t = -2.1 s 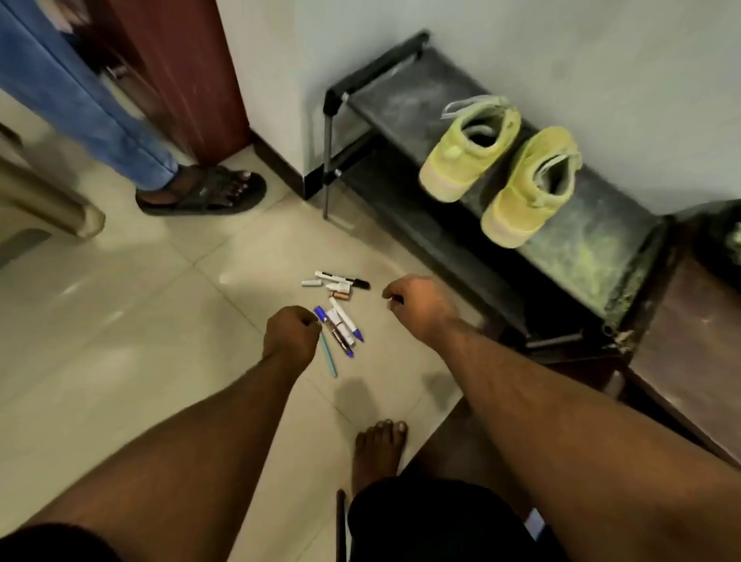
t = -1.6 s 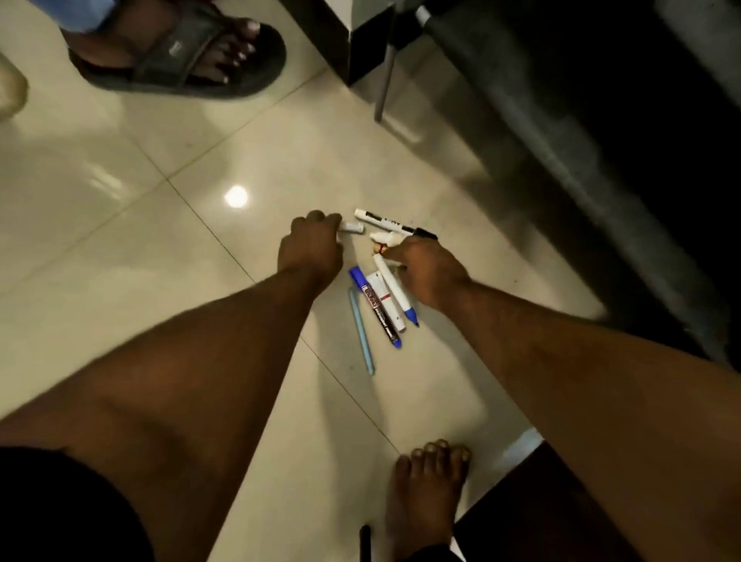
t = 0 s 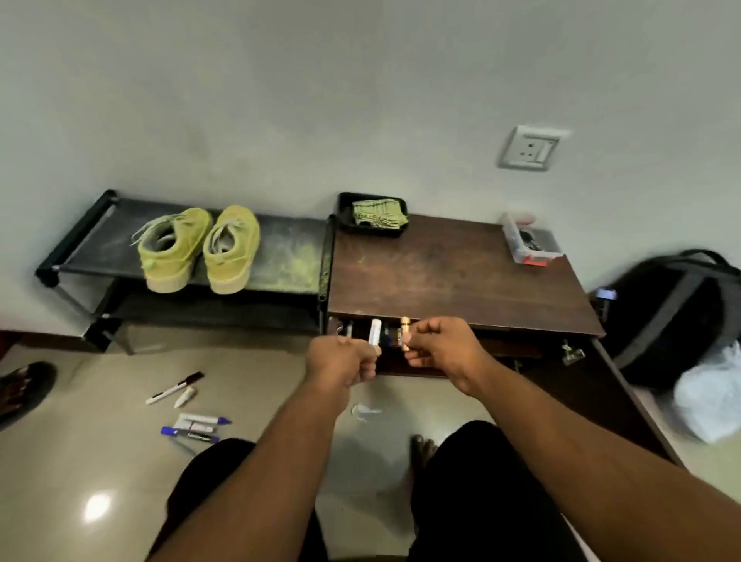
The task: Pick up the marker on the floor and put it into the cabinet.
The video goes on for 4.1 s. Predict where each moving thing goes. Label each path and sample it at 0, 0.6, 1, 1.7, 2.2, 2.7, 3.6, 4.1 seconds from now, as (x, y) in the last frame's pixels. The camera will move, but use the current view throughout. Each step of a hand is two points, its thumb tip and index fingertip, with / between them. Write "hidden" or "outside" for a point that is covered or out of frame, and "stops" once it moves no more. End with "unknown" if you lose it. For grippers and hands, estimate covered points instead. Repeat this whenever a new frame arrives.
small white battery: (375, 333) (446, 344) (437, 341) (429, 336) stops
copper-colored battery: (405, 331) (457, 354) (446, 345) (437, 339) hidden hidden hidden hidden
light blue pen: (183, 446) (183, 446) (183, 446) (183, 446) (183, 446) (183, 446) (180, 450) (181, 421)
white marker with blue cap: (205, 419) (205, 419) (205, 419) (205, 419) (205, 419) (205, 419) (197, 419) (217, 382)
left hand: (379, 355)/(374, 353) (450, 360)/(445, 356) (438, 354)/(434, 348) (429, 347)/(425, 344) (414, 351)/(416, 351) (162, 362)/(164, 365) (200, 453)/(196, 467) (191, 440)/(191, 440)
right hand: (403, 340)/(408, 340) (455, 363)/(457, 360) (447, 352)/(448, 349) (445, 340)/(444, 339) (427, 345)/(418, 348) (228, 351)/(225, 353) (223, 422)/(224, 419) (231, 395)/(241, 391)

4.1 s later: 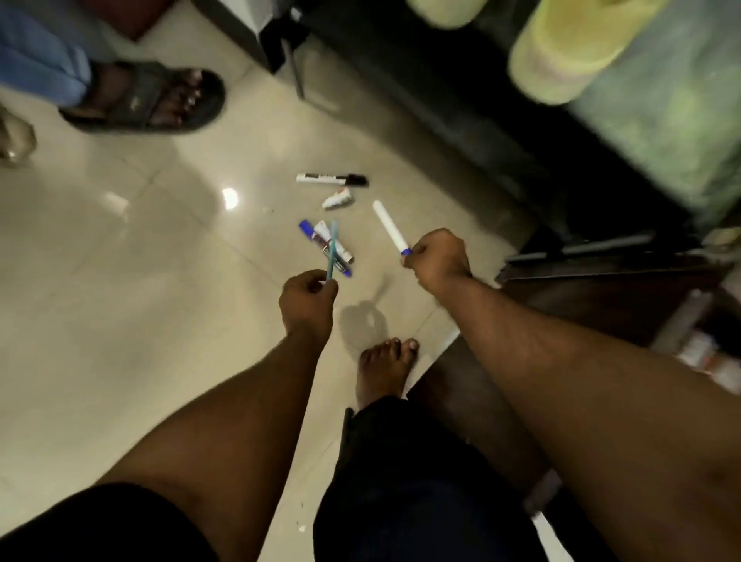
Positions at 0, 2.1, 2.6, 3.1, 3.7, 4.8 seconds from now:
light blue pen: (332, 251) hidden outside stops
white marker with blue cap: (393, 228) outside stops
right hand: (400, 256)/(414, 258) outside outside outside (654, 339)/(630, 278) (342, 258)/(345, 257)

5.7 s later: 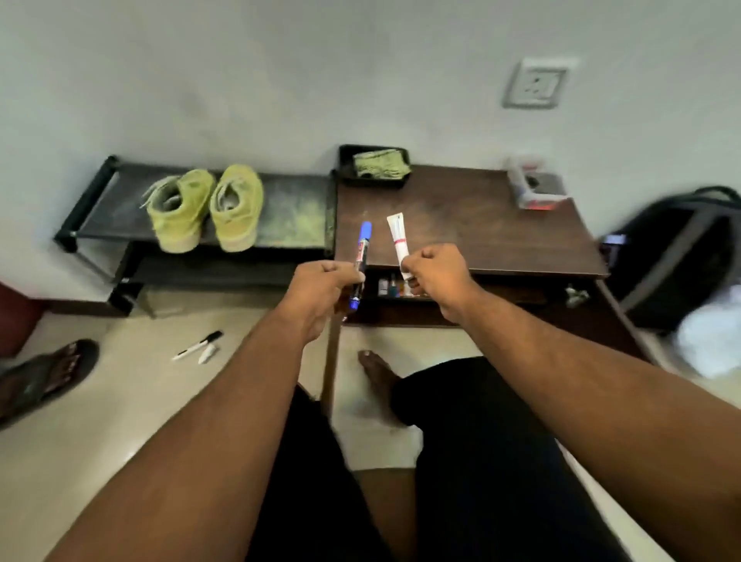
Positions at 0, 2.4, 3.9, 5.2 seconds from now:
blue marker with dark label: (360, 264) (469, 289) stops
white tube with red stripe: (399, 241) (475, 286) stops
white marker with black cap: (197, 345) (197, 345) (200, 346) (288, 265)
small white dropper bottle: (208, 353) (208, 353) (208, 353) (354, 265)
left hand: (365, 281)/(365, 277) (464, 296)/(455, 292) (179, 367)/(176, 353) (280, 305)/(281, 301)
right hand: (402, 269)/(405, 277) (482, 305)/(477, 299) (225, 349)/(208, 352) (353, 274)/(350, 273)

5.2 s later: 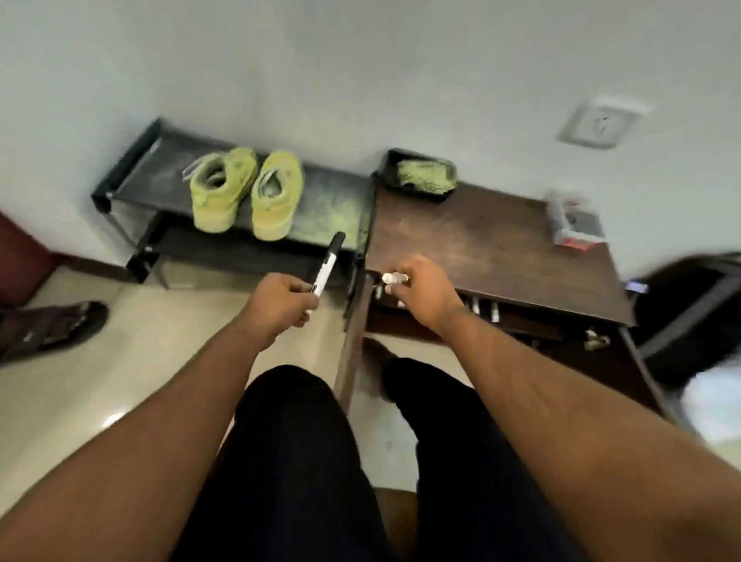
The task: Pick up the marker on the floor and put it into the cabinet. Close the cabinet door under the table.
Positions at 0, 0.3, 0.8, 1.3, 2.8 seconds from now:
white marker with black cap: (326, 267) (502, 317) (523, 344) (492, 322) (502, 314)
small white dropper bottle: (395, 278) (580, 339) (568, 366) (518, 326) (525, 319)
dark wooden cabinet door: (353, 342) (353, 342) (353, 342) (353, 342) (366, 351)
dark wooden cabinet door: (608, 371) (608, 371) (608, 371) (608, 371) (596, 399)
left hand: (315, 306)/(316, 303) (498, 367)/(494, 363) (524, 367)/(526, 361) (497, 337)/(486, 333) (390, 361)/(376, 354)
right hand: (393, 287)/(390, 286) (570, 345)/(570, 335) (553, 367)/(558, 363) (512, 328)/(513, 326) (616, 414)/(617, 400)

